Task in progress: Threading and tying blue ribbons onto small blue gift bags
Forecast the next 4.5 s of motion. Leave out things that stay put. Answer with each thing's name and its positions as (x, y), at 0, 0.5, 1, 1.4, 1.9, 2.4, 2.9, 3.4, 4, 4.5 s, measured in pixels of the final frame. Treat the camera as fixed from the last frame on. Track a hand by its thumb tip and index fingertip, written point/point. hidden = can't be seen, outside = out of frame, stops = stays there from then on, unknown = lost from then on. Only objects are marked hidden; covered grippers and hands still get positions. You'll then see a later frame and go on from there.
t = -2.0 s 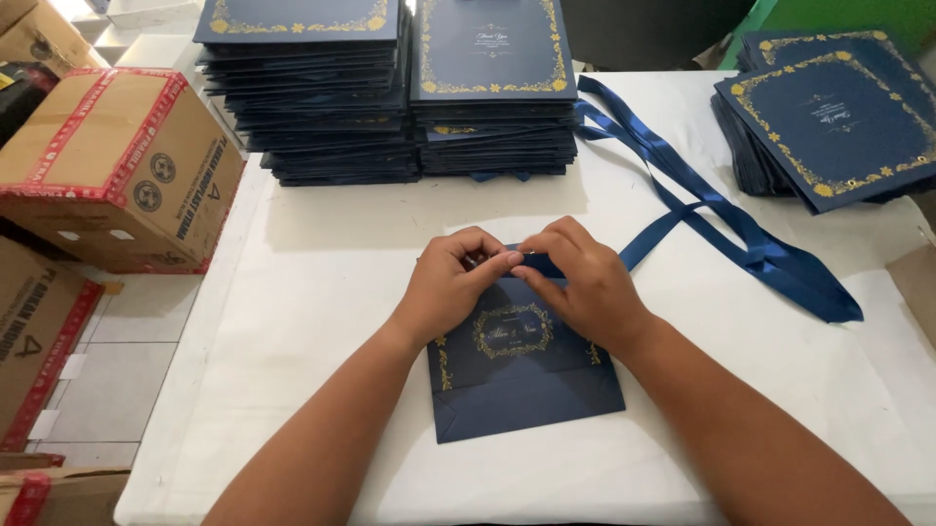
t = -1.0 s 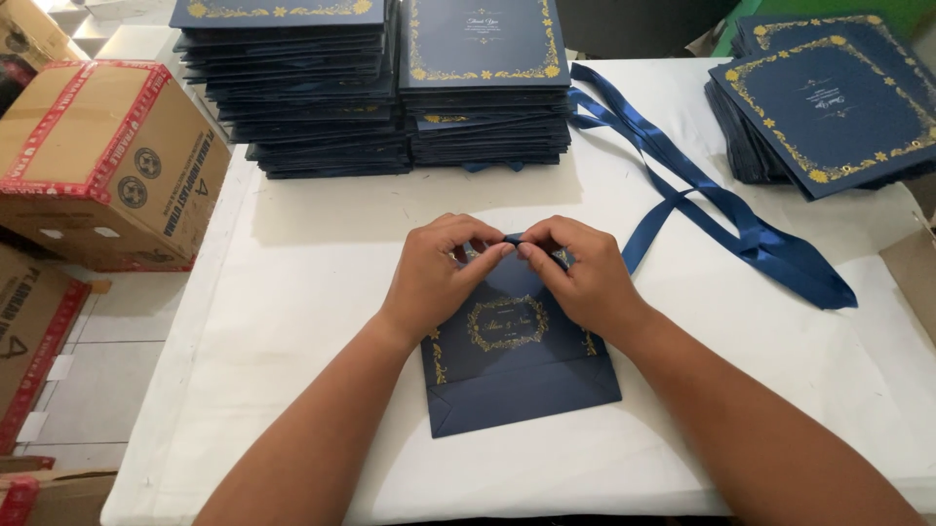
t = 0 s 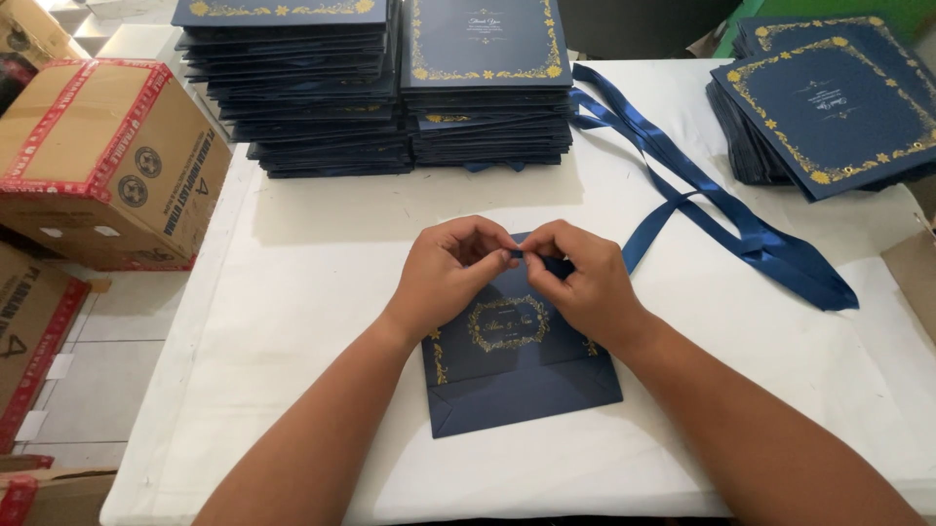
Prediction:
navy gift bag with gold floral print: (515, 332) (515, 332) (515, 332) (515, 332) (498, 376) (504, 396) (510, 408) (519, 407) (504, 394) (508, 390)
blue satin ribbon: (641, 240) (639, 239) (642, 243) (646, 241) (647, 258) (638, 261) (634, 263) (633, 263) (636, 244) (482, 242)
left hand: (511, 255)/(520, 245) (505, 261)/(514, 252) (506, 255)/(515, 237) (517, 249)/(517, 232) (486, 275)/(493, 270) (486, 287)/(501, 286) (492, 300)/(502, 292) (489, 294)/(500, 281) (513, 302)/(512, 264) (478, 201)/(484, 189)
right hand: (529, 251)/(523, 249) (525, 251)/(517, 245) (522, 252)/(521, 254) (533, 244)/(534, 242) (523, 282)/(530, 277) (515, 290)/(527, 297) (510, 303)/(521, 307) (508, 310)/(512, 282) (527, 259)/(513, 256) (488, 295)/(492, 243)

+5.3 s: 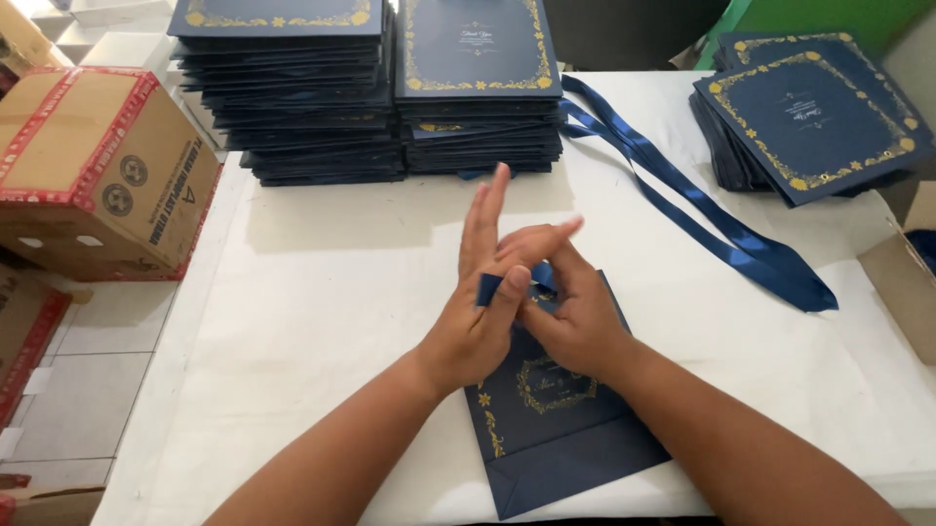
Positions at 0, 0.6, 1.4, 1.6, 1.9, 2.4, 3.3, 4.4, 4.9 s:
blue satin ribbon: (532, 282) (529, 257) (527, 278) (521, 298) stops
left hand: (524, 267)/(572, 226) (512, 249)/(500, 250) (512, 245)/(512, 257) (517, 248)/(507, 215) (512, 252)/(512, 241) (510, 247)/(513, 244) (505, 255)/(518, 248) (506, 251)/(512, 229) (511, 252)/(510, 251)
right hand: (510, 284)/(499, 254) (552, 241)/(552, 237) (520, 258)/(519, 241) (529, 250)/(520, 250) (528, 251)/(519, 255) (524, 255)/(517, 261) (524, 257)/(517, 256) (520, 252)/(521, 254) (516, 250)/(514, 253)

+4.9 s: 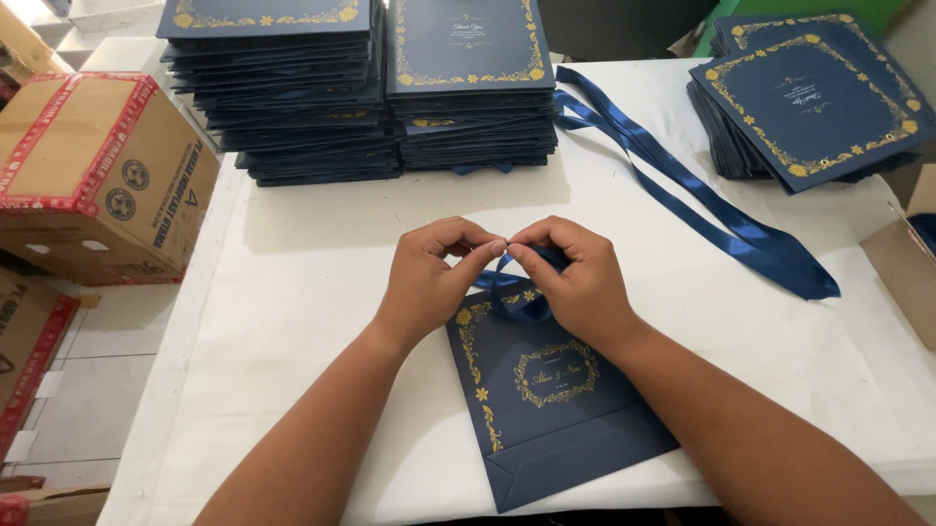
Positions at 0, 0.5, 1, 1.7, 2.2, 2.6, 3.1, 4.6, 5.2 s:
navy gift bag with gold floral print: (559, 380) (560, 390) (566, 399) (568, 401) (569, 402) (570, 408) (568, 413) (565, 406) (499, 326)
blue satin ribbon: (515, 295) (703, 284) (631, 308) (641, 312) (634, 311) (635, 310) (624, 301) (625, 303) (508, 319)
left hand: (505, 244)/(503, 243) (504, 321)/(481, 313) (500, 304)/(515, 308) (497, 317)/(526, 312) (498, 328)/(527, 311) (497, 328)/(530, 303) (501, 327)/(535, 300) (482, 318)/(517, 282) (414, 232)/(415, 236)
right hand: (509, 242)/(507, 245) (886, 204)/(872, 208) (524, 331)/(537, 332) (522, 323)/(537, 336) (523, 326)/(536, 336) (524, 329)/(535, 334) (529, 329)/(537, 335) (515, 342)/(515, 315) (565, 211)/(547, 208)

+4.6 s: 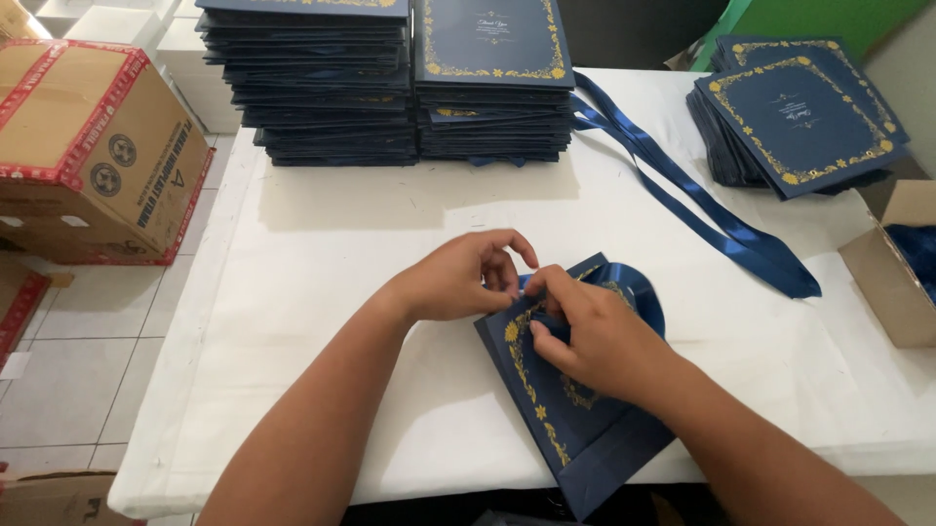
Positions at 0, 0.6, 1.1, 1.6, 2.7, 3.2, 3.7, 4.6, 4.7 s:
navy gift bag with gold floral print: (588, 383) (514, 313) (524, 319) (538, 336) (540, 352) (540, 353) (541, 352) (538, 356) (537, 359)
blue satin ribbon: (641, 292) (518, 307) (529, 319) (534, 304) (510, 268) (529, 256) (536, 253) (517, 296) (518, 305)
left hand: (501, 303)/(536, 270) (432, 219)/(431, 224) (440, 250)/(439, 240) (456, 264)/(462, 248) (460, 252)/(463, 245) (507, 286)/(506, 269) (505, 285)/(496, 272) (447, 263)/(461, 251) (447, 267)/(457, 255)
right hand: (534, 326)/(535, 301) (578, 207)/(560, 203) (457, 211)/(470, 223) (449, 174)/(455, 178) (541, 263)/(506, 245) (575, 223)/(580, 235) (572, 225)/(548, 245) (527, 265)/(517, 259) (524, 269)/(514, 263)

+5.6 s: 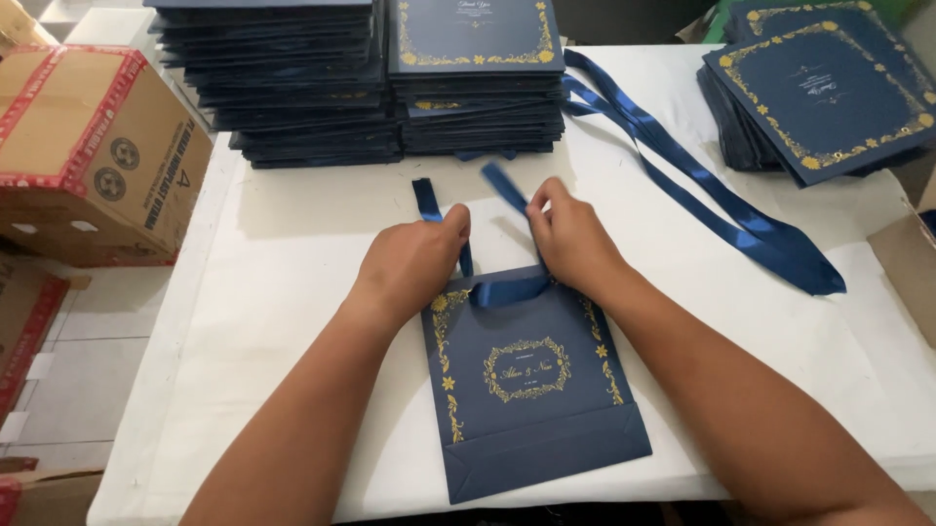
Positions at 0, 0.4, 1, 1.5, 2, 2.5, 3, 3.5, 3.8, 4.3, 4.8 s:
navy gift bag with gold floral print: (529, 377) (529, 377) (526, 379) (527, 379) (526, 379) (522, 380) (523, 394) (523, 394) (522, 394) (541, 394) (540, 395)
blue satin ribbon: (509, 291) (506, 287) (504, 287) (504, 288) (503, 288) (501, 292) (504, 298) (504, 299) (530, 261) (530, 261) (511, 300)
left hand: (455, 244)/(455, 235) (457, 228)/(443, 224) (450, 242)/(432, 251) (461, 253)/(441, 255) (460, 244)/(434, 259) (451, 247)/(441, 247) (463, 236)/(437, 244) (470, 208)/(448, 195) (519, 291)/(519, 288) (521, 291)/(529, 289) (464, 210)/(451, 207)
right hand: (534, 211)/(537, 214) (545, 205)/(550, 230) (521, 231)/(528, 236) (518, 238)/(526, 243) (517, 236)/(519, 217) (518, 225)/(522, 224) (524, 209)/(537, 214) (509, 226)/(519, 225) (523, 207)/(533, 207) (522, 190)/(530, 192) (508, 197)/(502, 194)

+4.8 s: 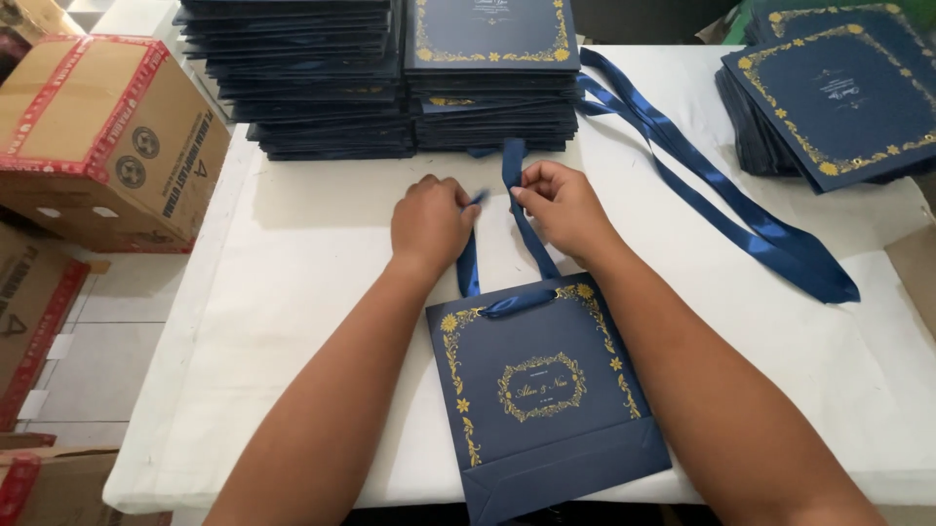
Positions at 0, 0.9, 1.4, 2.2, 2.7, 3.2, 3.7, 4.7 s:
navy gift bag with gold floral print: (544, 393) (544, 393) (544, 393) (544, 393) (544, 393) (544, 393) (538, 384) (511, 290)
blue satin ribbon: (518, 300) (493, 240) (488, 239) (495, 238) (496, 244) (485, 239) (488, 223) (489, 191)
left hand: (474, 208)/(461, 204) (500, 183)/(484, 127) (489, 173)/(484, 138) (473, 180)/(487, 172) (486, 209)/(490, 185) (476, 175)/(484, 175) (462, 150)/(471, 153) (477, 188)/(479, 198)
right hand: (518, 196)/(513, 193) (493, 198)/(500, 204) (479, 204)/(480, 200) (487, 199)/(488, 197) (482, 213)/(484, 209) (482, 228)/(482, 224) (472, 221)/(493, 189) (489, 194)/(483, 187)

